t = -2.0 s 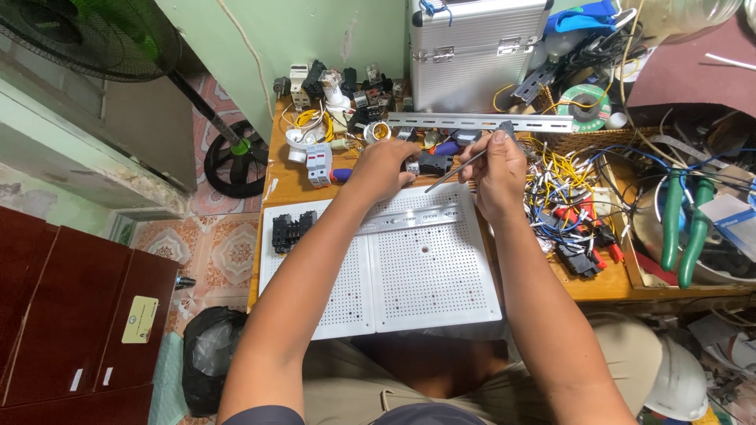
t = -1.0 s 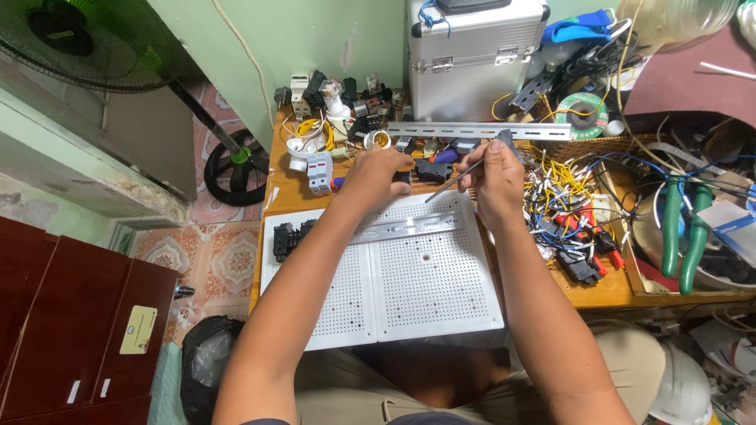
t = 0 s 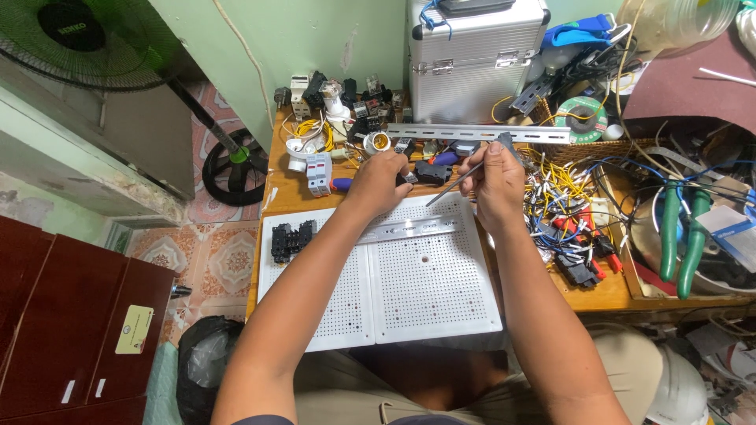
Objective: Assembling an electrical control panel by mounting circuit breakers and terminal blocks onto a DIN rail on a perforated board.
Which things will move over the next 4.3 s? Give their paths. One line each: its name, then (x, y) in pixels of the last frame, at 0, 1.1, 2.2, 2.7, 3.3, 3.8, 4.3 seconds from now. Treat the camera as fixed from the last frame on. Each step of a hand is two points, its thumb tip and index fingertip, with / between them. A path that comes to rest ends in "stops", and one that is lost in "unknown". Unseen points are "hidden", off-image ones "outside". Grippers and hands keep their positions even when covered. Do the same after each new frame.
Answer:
thin metal screwdriver: (459, 181) (446, 177) (329, 253) (318, 257) (310, 246) (304, 236) hidden
black relay socket: (305, 234) (300, 237) (302, 248) (299, 245) (298, 241) (297, 248) (299, 241)
left hand: (407, 186)/(402, 177) (313, 243)/(306, 223) (288, 234)/(298, 234) (282, 233)/(295, 234) (271, 231)/(293, 227) (279, 232)/(296, 227) (280, 233)/(296, 230)
right hand: (496, 143)/(474, 159) (451, 173)/(447, 159) (303, 256)/(310, 268) (302, 262)/(308, 262) (297, 259)/(306, 261) (298, 248)/(303, 252) (298, 270)/(300, 270)

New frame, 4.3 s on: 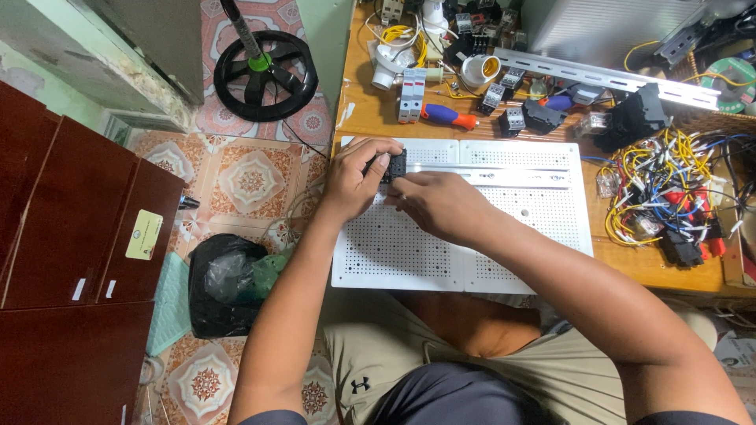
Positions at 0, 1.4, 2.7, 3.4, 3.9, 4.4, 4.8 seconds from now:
thin metal screwdriver: hidden (503, 151) (624, 214) (633, 213) (639, 211) stops
left hand: (384, 152)/(400, 151) (414, 181)/(407, 152) (573, 132)/(551, 102) (529, 29)/(537, 18) (495, 55)/(505, 42) (492, 56)/(488, 38) (487, 53)/(479, 52)
right hand: (397, 198)/(397, 198) (523, 134)/(511, 153) (630, 205)/(607, 211) (632, 211)/(613, 214) (643, 204)/(617, 206) stops

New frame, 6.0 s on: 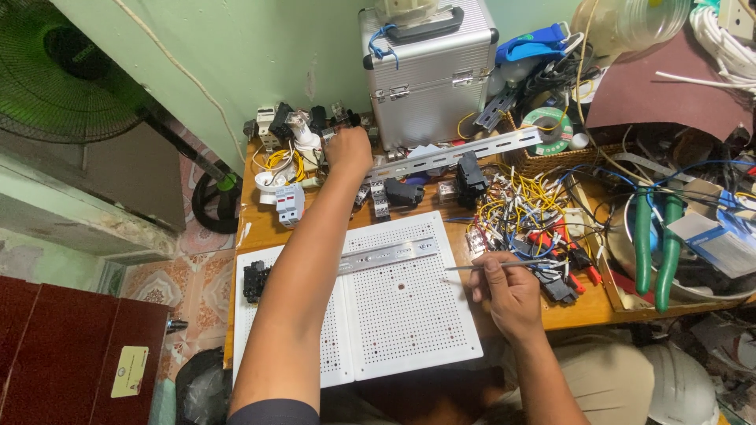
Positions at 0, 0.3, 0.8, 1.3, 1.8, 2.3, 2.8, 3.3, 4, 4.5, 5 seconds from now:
small clear relay: hidden hidden hidden hidden (316, 166) (239, 253) (261, 279) (259, 276) (258, 277) (263, 275) (267, 274)
left hand: (358, 157)/(358, 151) (360, 154)/(358, 153) (362, 153)/(362, 154) (352, 125)/(357, 122) (321, 176)/(311, 145) (229, 247)/(235, 240) (262, 265)/(261, 266) (262, 288)/(262, 269) (262, 287)/(254, 283) (268, 289)/(258, 284) (271, 288)/(263, 287)

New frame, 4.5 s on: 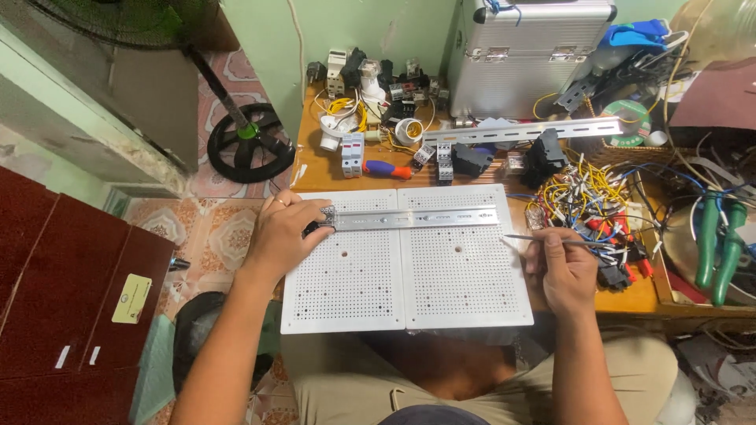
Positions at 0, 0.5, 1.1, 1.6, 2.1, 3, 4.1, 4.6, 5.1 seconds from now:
thin metal screwdriver: (548, 240) (551, 241) (555, 236) (543, 252) (542, 241) (385, 233) hidden hidden (361, 215)
white perforated board with DIN rail: (402, 257) (405, 257) (406, 258) (409, 258) (426, 259) stops
black relay socket: (327, 221) (329, 219) (330, 219) (333, 220) (350, 228) stops
small clear relay: (327, 214) (331, 214) (331, 214) (334, 215) (350, 223) stops
left hand: (330, 228)/(321, 221) (333, 228)/(325, 226) (335, 228)/(327, 228) (336, 228)/(333, 219) (351, 232)/(353, 218) stops
right hand: (553, 233)/(536, 236) (551, 233)/(533, 236) (552, 236)/(540, 227) (560, 235)/(537, 244) (547, 234)/(526, 221) (376, 229)/(376, 226) (360, 247)/(356, 247) (360, 263)/(353, 263) (354, 222)/(356, 225)

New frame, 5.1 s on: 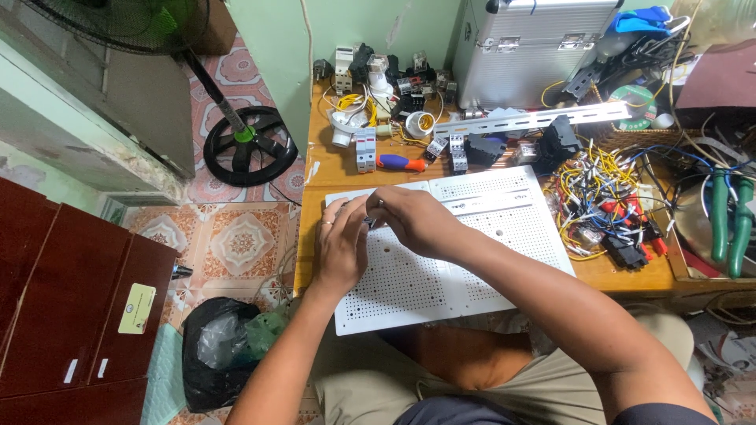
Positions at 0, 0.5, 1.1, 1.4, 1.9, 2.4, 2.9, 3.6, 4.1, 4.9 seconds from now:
thin metal screwdriver: (380, 207) (462, 231) (550, 257) (553, 259) (551, 258) (552, 259) (482, 233) (416, 227) (377, 224) (368, 217)
black relay socket: (370, 222) (374, 219) (369, 210) (396, 161) (426, 144) (421, 148) stops
small clear relay: (373, 215) (374, 215) (369, 205) (392, 159) hidden hidden hidden hidden hidden hidden
left hand: (366, 223)/(375, 209) (367, 225)/(375, 207) (374, 213)/(375, 195) (402, 173)/(404, 146) (424, 157)/(419, 142) (412, 157)/(410, 132) (342, 210)/(354, 200) (355, 232)/(353, 212) (337, 220)/(341, 223) (343, 217)/(349, 207)
right hand: (373, 213)/(376, 217) (392, 200)/(386, 210) (580, 232)/(558, 240) (585, 233)/(564, 241) (581, 234)/(560, 241) (584, 235)/(562, 241) (507, 227)/(484, 231) (379, 230)/(376, 229) (393, 229)/(383, 221) (363, 216)/(363, 217)

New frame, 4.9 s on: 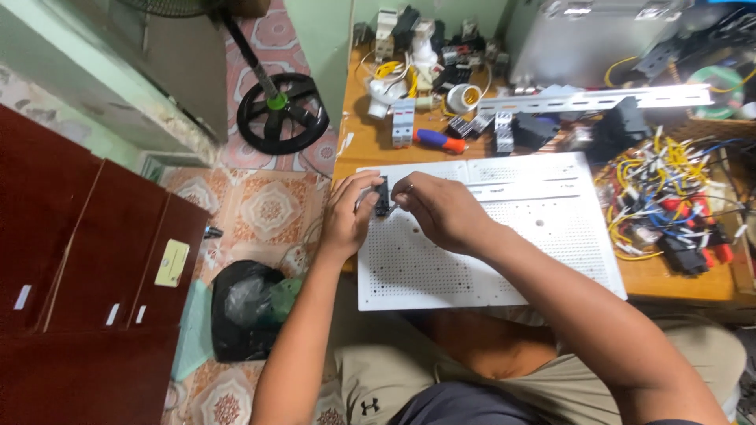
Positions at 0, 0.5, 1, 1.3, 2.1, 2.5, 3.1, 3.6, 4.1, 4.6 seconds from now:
thin metal screwdriver: (402, 195) (386, 200) (387, 198) (388, 187) (613, 218) (611, 227) (610, 228) (612, 228) (609, 230) (627, 231)
white perforated board with DIN rail: (482, 231) (482, 231) (482, 231) (482, 231) (482, 231) (482, 231) (482, 231) (482, 231) (483, 234) (481, 257)
black DIN rail terminal block: (382, 196) (381, 197) (384, 203) (384, 196) (380, 194) (433, 129) (544, 121) stops
left hand: (374, 193)/(382, 182) (375, 190)/(383, 181) (373, 191)/(383, 180) (373, 192)/(383, 181) (394, 202)/(384, 175) (467, 155)/(428, 106) (555, 104)/(543, 101) (556, 100)/(543, 106) (499, 200)/(496, 179) (473, 224)/(466, 207)
right hand: (396, 193)/(396, 193) (390, 196)/(389, 199) (378, 183)/(386, 191) (384, 165)/(388, 182) (655, 200)/(632, 205) (659, 212)/(632, 215) (654, 213)/(627, 218) (654, 214)/(625, 218) (654, 214)/(625, 217) (676, 219)/(649, 223)

